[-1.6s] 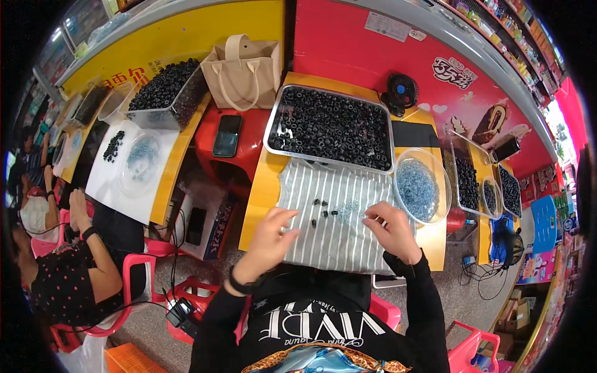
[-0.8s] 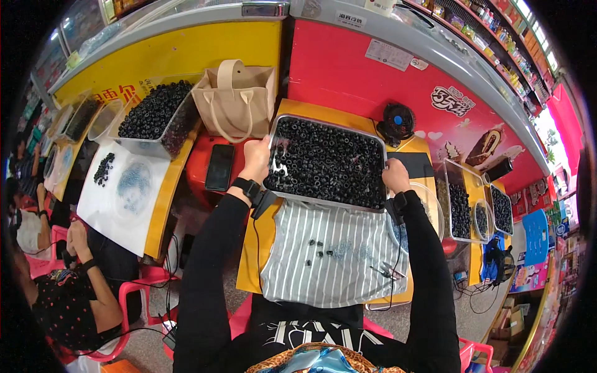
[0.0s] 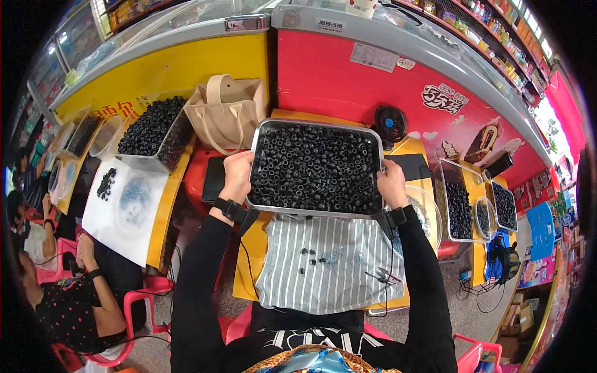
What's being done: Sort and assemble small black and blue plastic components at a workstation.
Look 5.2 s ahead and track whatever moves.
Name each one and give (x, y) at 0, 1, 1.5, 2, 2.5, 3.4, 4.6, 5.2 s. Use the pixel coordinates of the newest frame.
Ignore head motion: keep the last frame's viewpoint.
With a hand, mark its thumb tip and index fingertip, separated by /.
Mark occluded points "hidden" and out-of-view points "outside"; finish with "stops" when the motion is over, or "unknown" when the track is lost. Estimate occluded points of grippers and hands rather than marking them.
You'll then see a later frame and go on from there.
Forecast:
metal tray of black rings: (316, 169) (311, 169) (307, 182) (314, 174) (314, 180) stops
handful of black plastic rings: hidden hidden hidden hidden hidden (304, 200) (313, 235) (313, 255)
left hand: (252, 155)/(257, 152) (239, 164)/(244, 155) (238, 171)/(242, 162) (250, 164)/(257, 157) (283, 180)/(279, 164) (310, 215)/(306, 185) (312, 233)/(315, 216) (305, 240)/(306, 225)
right hand: (381, 172)/(381, 161) (380, 181)/(381, 171) (378, 190)/(378, 179) (376, 180)/(380, 170) (347, 173)/(350, 164) (307, 192)/(308, 189) (316, 220)/(316, 213) (325, 236)/(320, 227)

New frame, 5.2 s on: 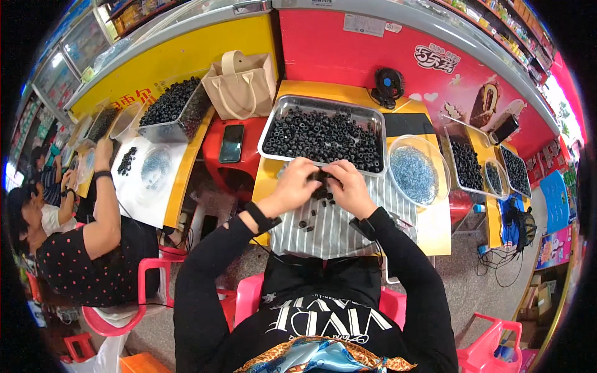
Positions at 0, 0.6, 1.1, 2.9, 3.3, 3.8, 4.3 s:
metal tray of black rings: (324, 134) (324, 134) (327, 134) (324, 114) stops
left hand: (316, 184)/(316, 169) (308, 223)/(305, 215) (267, 140)/(266, 143) (288, 173)/(294, 170) (286, 173)/(290, 167) (307, 146)/(306, 140) (315, 142)/(318, 140)
right hand: (334, 179)/(329, 169) (338, 219)/(336, 214) (378, 166)/(386, 153) (311, 168)/(308, 161) (310, 166)/(309, 163) (324, 200)/(326, 191) (366, 234)/(371, 230)

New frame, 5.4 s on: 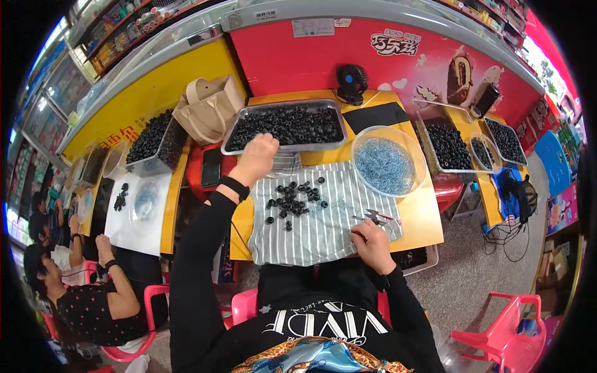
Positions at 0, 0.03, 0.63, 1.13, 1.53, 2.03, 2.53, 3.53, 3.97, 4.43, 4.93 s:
metal tray of black rings: (285, 126) (284, 125) (289, 116) (296, 115) (292, 132) (287, 135) stops
single black plastic ring: hidden hidden hidden hidden hidden (323, 203) (320, 205) (303, 235) stops
left hand: (270, 153)/(274, 151) (269, 149)/(273, 147) (270, 130)/(274, 127) (267, 132)/(271, 127) (273, 166)/(277, 163) (280, 225)/(286, 207) (317, 239)/(323, 236) (307, 236)/(314, 232) (310, 237)/(317, 229) stops
right hand: (354, 235)/(356, 233) (354, 235)/(355, 233) (352, 236)/(354, 235) (351, 234)/(354, 232) (352, 235)/(355, 234) (354, 234)/(357, 232) (331, 210)/(333, 202) (333, 224)/(332, 219) (336, 225)/(339, 223) (345, 224)/(342, 218) (339, 225)/(343, 223)

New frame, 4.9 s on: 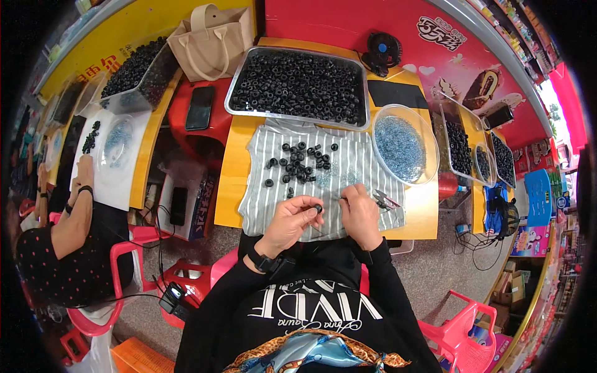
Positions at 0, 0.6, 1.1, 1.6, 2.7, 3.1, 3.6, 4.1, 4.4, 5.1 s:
single black plastic ring: (318, 209) (319, 210) (319, 221) (312, 225) (323, 215) (330, 216) stops
left hand: (314, 211)/(321, 203) (314, 212)/(320, 203) (317, 221)/(324, 215) (310, 227)/(318, 221) (316, 216)/(325, 207) (323, 217)/(330, 208) (325, 221)/(332, 213) stops
right hand: (343, 200)/(347, 198) (328, 216)/(328, 212) (324, 226)/(328, 223) (321, 221)/(324, 217) (337, 214)/(335, 210) (341, 215)/(339, 215) (336, 217)/(337, 218) stops

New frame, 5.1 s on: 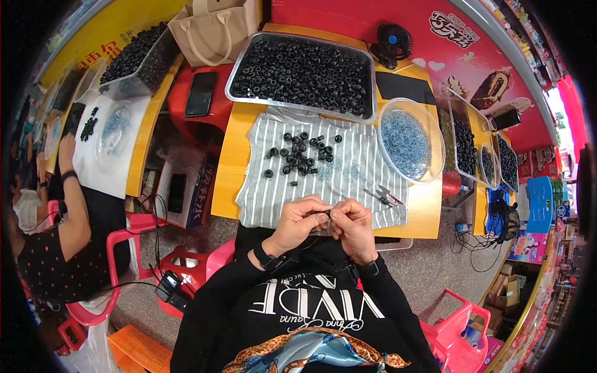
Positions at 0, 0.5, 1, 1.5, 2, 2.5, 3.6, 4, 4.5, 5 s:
thin black-handled awl: (381, 199) (381, 199) (381, 199) (381, 199) (381, 199) (381, 199) (334, 216) stops
left hand: (326, 216)/(332, 210) (322, 210)/(332, 201) (323, 210)/(332, 202) (322, 214)/(332, 201) (317, 217)/(331, 207) (315, 208)/(327, 203) (320, 212)/(328, 203) (324, 215)/(330, 204) stops
right hand: (334, 210)/(338, 218) (332, 207)/(337, 211) (330, 208)/(335, 212) (326, 209)/(337, 215) (322, 221)/(337, 221) (356, 208)/(365, 207) (341, 224)/(339, 220) (344, 231)/(340, 225) (337, 238)/(335, 228) (338, 231)/(335, 221)

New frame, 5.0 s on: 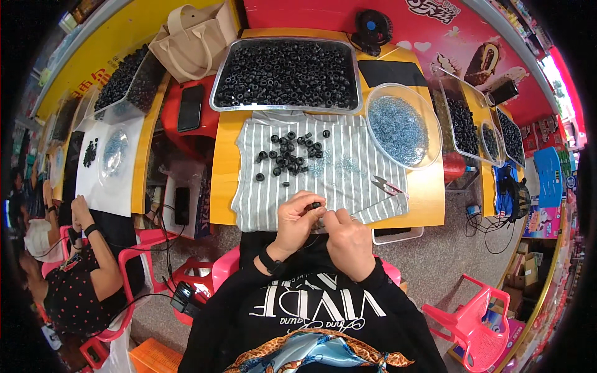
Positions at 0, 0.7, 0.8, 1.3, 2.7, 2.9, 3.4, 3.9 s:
single black plastic ring: (316, 205) (316, 212) (318, 213) (337, 202) (337, 199) (348, 200) hidden hidden
thin black-handled awl: (326, 213) (366, 198) stops
left hand: (323, 210)/(325, 201) (313, 218)/(318, 180) (313, 219)/(319, 181) (302, 203)/(299, 186) (327, 204)/(321, 182) (325, 195)/(324, 180) (324, 195)/(326, 192) (333, 202)/(328, 208)
right hand: (336, 228)/(332, 218) (324, 220)/(321, 203) (320, 221)/(315, 206) (336, 208)/(339, 199) (335, 207)/(336, 197) (344, 210)/(346, 198) (408, 195)/(408, 186) (393, 178)/(393, 172)

